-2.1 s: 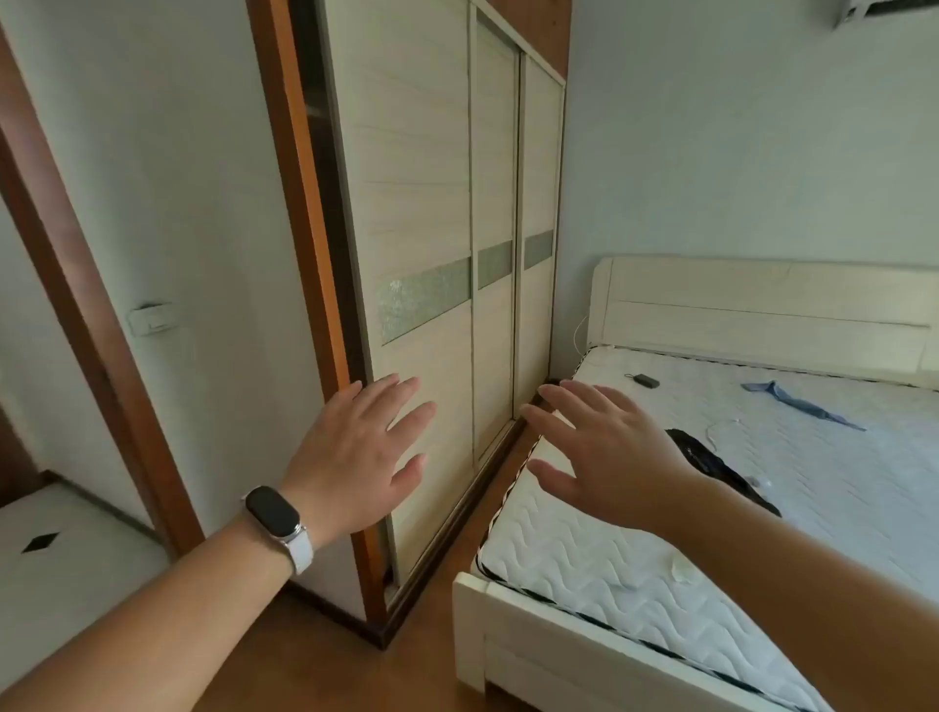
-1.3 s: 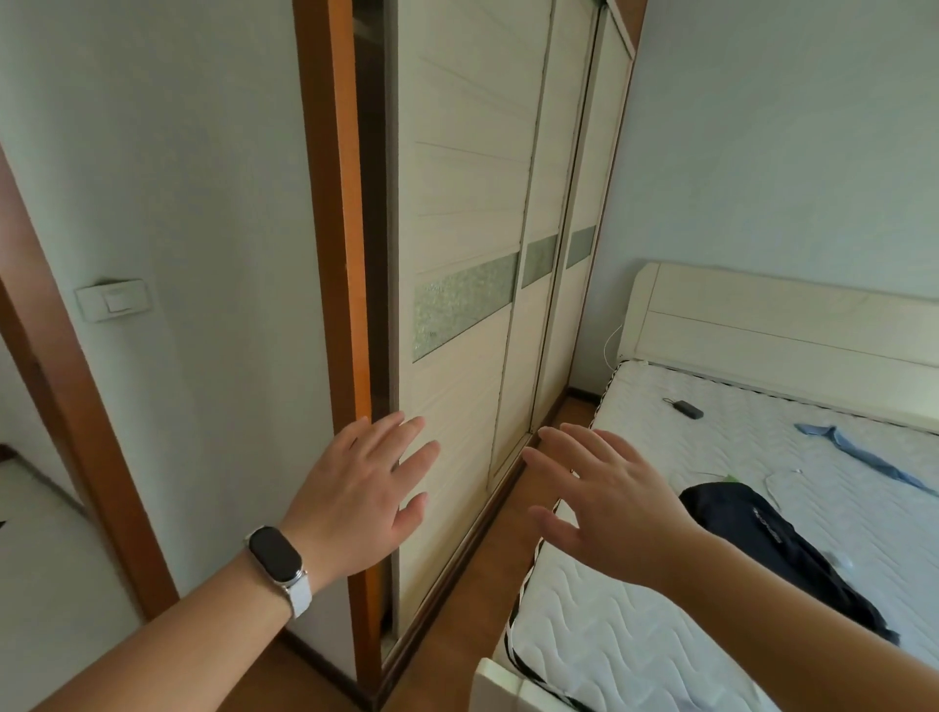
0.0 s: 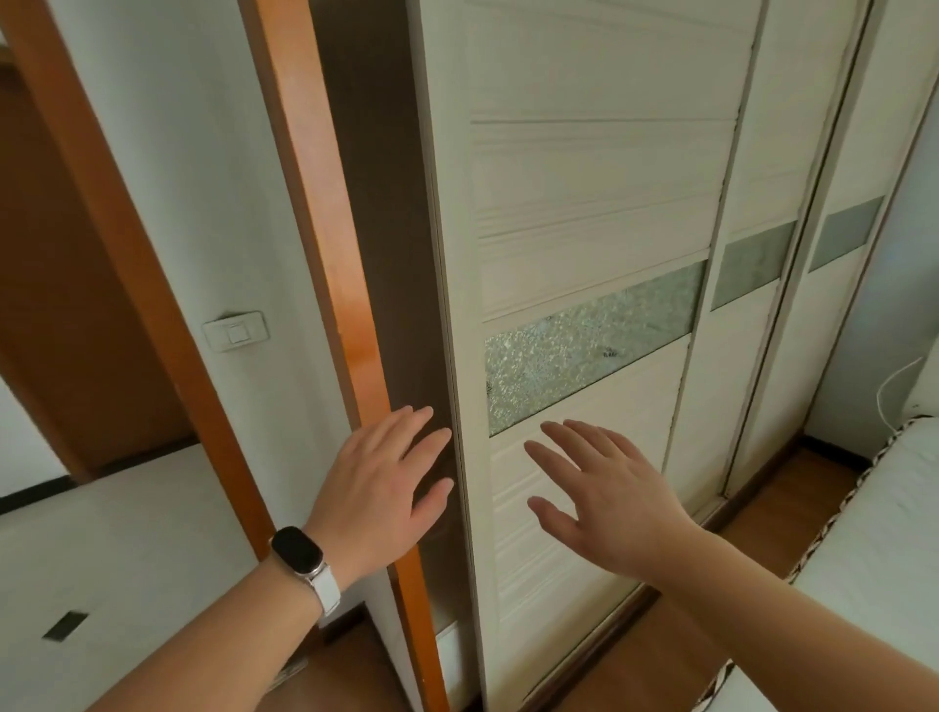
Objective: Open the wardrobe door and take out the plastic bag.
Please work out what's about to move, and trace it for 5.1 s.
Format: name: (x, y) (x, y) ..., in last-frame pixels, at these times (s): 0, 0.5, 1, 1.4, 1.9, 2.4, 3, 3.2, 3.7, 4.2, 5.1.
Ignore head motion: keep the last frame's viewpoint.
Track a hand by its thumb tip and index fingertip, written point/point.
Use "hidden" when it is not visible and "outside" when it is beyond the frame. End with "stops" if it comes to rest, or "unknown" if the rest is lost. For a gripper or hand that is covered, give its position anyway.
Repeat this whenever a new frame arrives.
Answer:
cream sliding wardrobe door with glass stripe: (599, 286) (599, 286) (599, 286) (600, 263) (607, 271) (646, 268) (695, 253) (705, 248) (728, 243) (730, 244) (600, 457)
left hand: (449, 478)/(443, 437) (461, 391)/(447, 348) (481, 371)/(459, 322) (482, 361)/(470, 313) (508, 341)/(498, 303) (561, 326)/(557, 289) (624, 302)/(627, 271) (639, 297)/(643, 265) (659, 290)/(666, 262) (650, 308)/(664, 285) (533, 419)/(531, 408)
right hand: (535, 500)/(536, 449) (477, 398)/(490, 355) (490, 356)/(499, 314) (490, 334)/(504, 293) (512, 328)/(527, 285) (566, 307)/(582, 268) (628, 286)/(640, 254) (643, 281)/(655, 252) (672, 275)/(687, 248) (679, 289)/(684, 274) (577, 398)/(575, 391)

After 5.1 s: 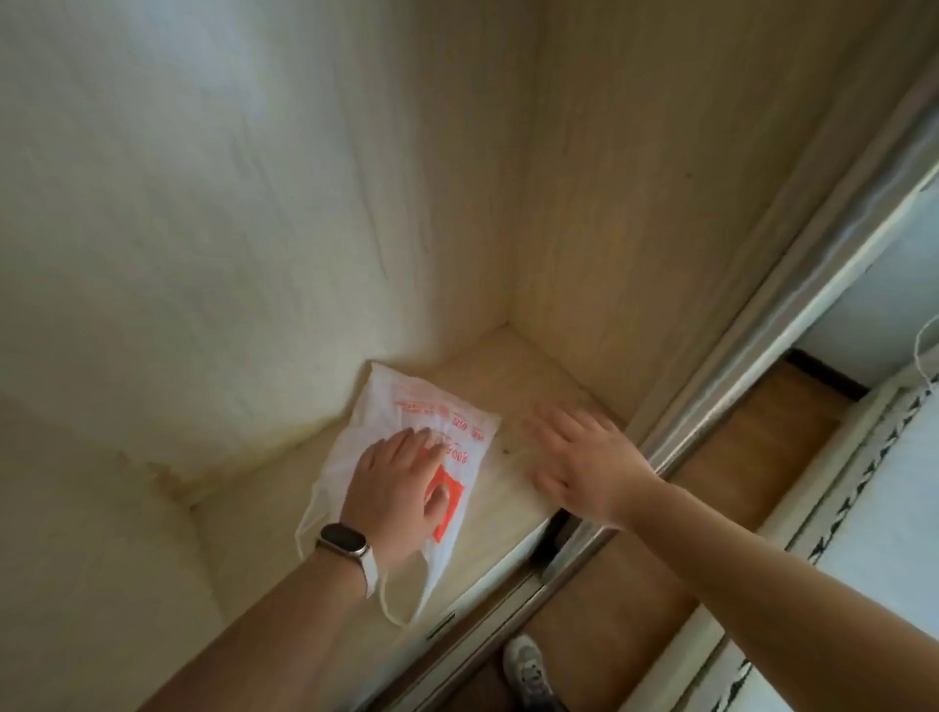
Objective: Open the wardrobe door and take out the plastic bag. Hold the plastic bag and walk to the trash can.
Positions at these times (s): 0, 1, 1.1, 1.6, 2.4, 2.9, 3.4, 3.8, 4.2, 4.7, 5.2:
white plastic bag with red print: (403, 462) (403, 462) (403, 462) (413, 458) (387, 461) (346, 474) (305, 473) (279, 498) (223, 620) outside outside
left hand: (440, 492)/(440, 458) (374, 549)/(353, 535) (382, 556)/(344, 530) (398, 569)/(357, 544) (380, 515)/(367, 524) (336, 468)/(335, 466) (291, 469)/(292, 461) (281, 491)/(277, 480) (272, 631)/(264, 609) outside unknown
right hand: (532, 470)/(531, 430) (425, 514)/(412, 490) (425, 522)/(410, 490) (436, 533)/(417, 497) (389, 524)/(390, 504) (357, 495)/(354, 484) (334, 488)/(323, 423) (313, 509)/(270, 452) (302, 615)/(228, 582) outside outside

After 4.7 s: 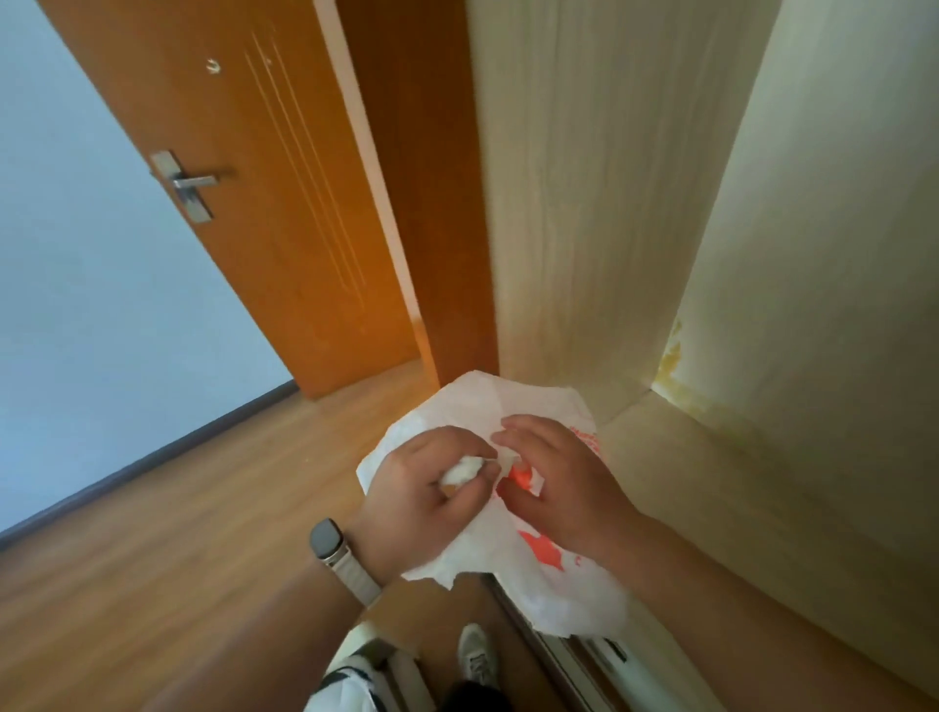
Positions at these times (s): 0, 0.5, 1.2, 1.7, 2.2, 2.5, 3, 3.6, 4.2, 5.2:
white plastic bag with red print: (499, 492) (375, 508) (125, 495) outside outside outside outside outside outside outside
left hand: (495, 466)/(495, 455) (312, 498)/(300, 461) (77, 457)/(84, 439) outside outside outside outside outside outside outside
right hand: (496, 475)/(490, 440) (324, 469)/(323, 445) (126, 475)/(130, 433) outside outside outside outside outside outside outside

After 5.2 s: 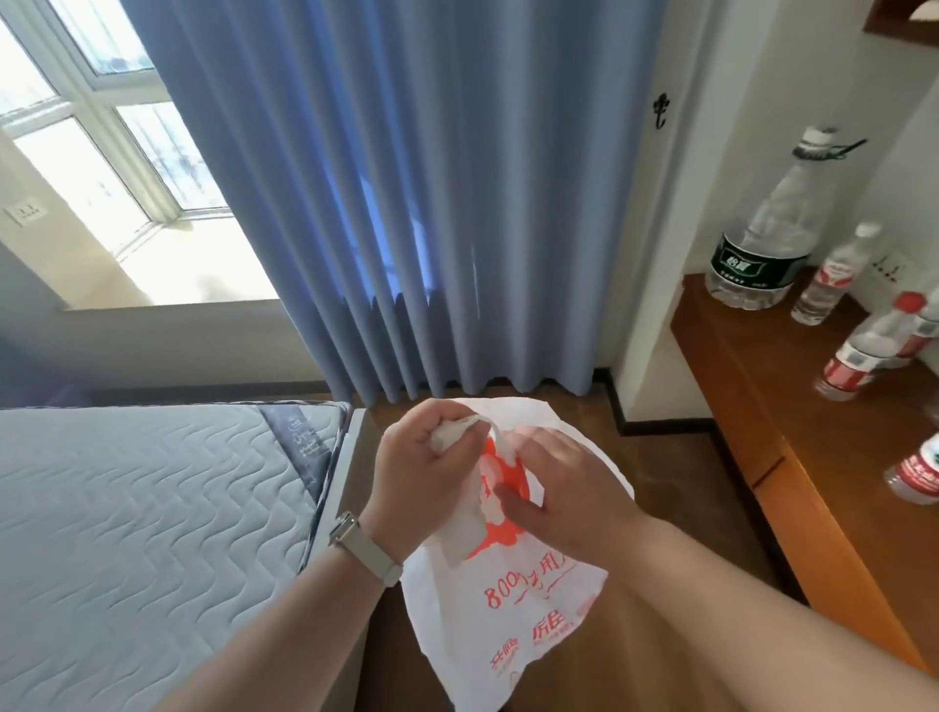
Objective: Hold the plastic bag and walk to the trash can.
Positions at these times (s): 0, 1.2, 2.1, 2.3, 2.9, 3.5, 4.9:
white plastic bag with red print: (506, 546) (371, 252) (296, 196) (254, 193) (160, 228) (83, 230) outside
left hand: (480, 417)/(485, 419) (342, 206)/(341, 198) (263, 162)/(261, 162) (217, 159)/(215, 159) (95, 197)/(95, 197) (17, 210)/(15, 207) outside
right hand: (490, 481)/(494, 452) (362, 238)/(361, 229) (284, 194)/(280, 194) (240, 190)/(238, 191) (140, 229)/(125, 229) (65, 241)/(44, 239) outside

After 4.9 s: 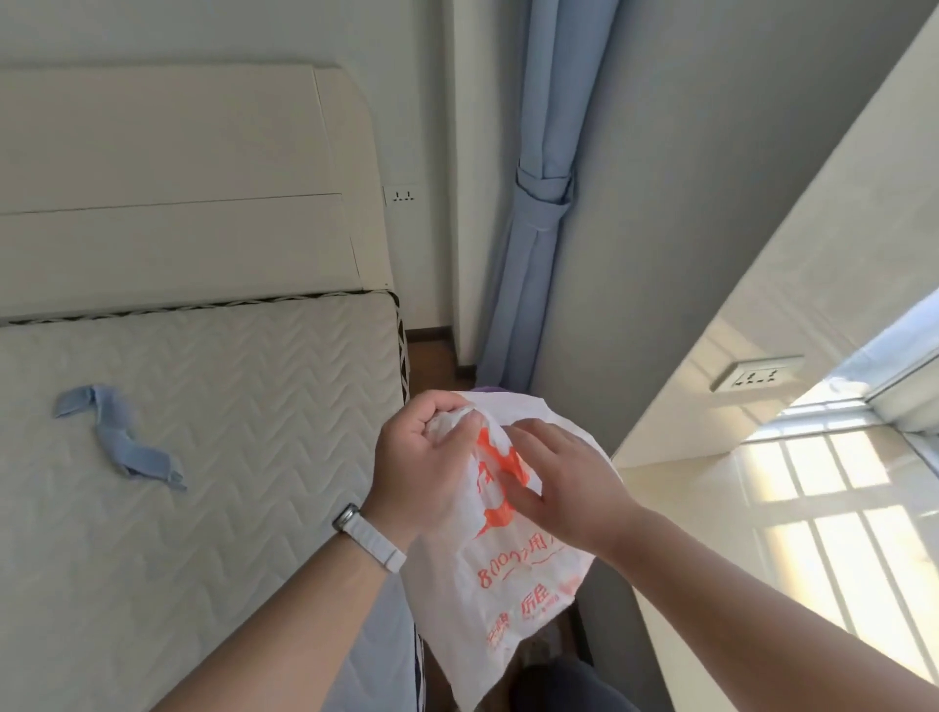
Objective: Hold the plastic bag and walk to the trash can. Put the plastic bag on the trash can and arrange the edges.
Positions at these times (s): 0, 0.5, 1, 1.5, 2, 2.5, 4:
white plastic bag with red print: (499, 540) (518, 390) (518, 337) (491, 309) (476, 358) (482, 395) (492, 413)
left hand: (470, 413)/(474, 414) (486, 308)/(489, 306) (491, 281)/(497, 275) (480, 262)/(483, 256) (473, 326)/(475, 322) (474, 369)/(474, 367) (481, 407)/(483, 407)
right hand: (499, 475)/(495, 438) (506, 357)/(504, 338) (509, 319)/(506, 306) (489, 305)/(491, 293) (479, 350)/(482, 349) (486, 379)/(488, 378) (500, 410)/(512, 395)

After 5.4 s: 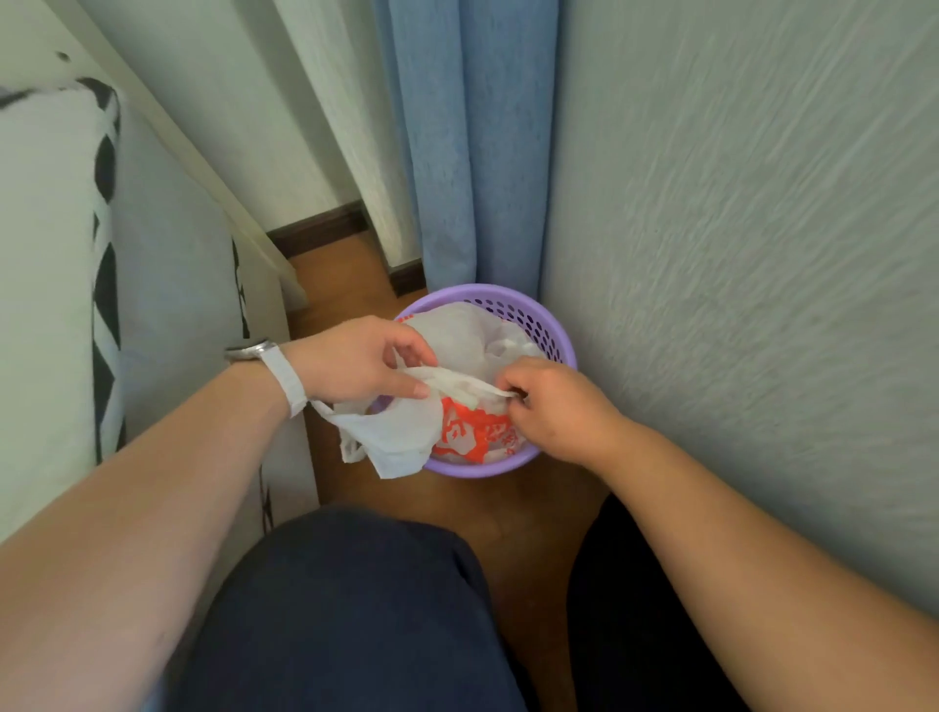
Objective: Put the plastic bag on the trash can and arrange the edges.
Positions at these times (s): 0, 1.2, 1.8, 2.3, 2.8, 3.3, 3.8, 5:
white plastic bag with red print: (452, 389) (447, 383) (451, 386) (471, 380) (472, 376) (472, 370) stops
left hand: (433, 390)/(440, 370) (440, 337)/(456, 343) (488, 387)/(498, 387) (473, 399)/(480, 394) (443, 345)/(442, 299) (430, 324)/(420, 287) (407, 302)/(417, 299) (454, 324)/(455, 302)
right hand: (511, 404)/(502, 405) (476, 351)/(474, 340) (494, 338)/(494, 342) (568, 301)/(567, 308) (591, 313)/(591, 320) (588, 313)/(588, 318) (573, 326)/(573, 337) (548, 282)/(544, 264)

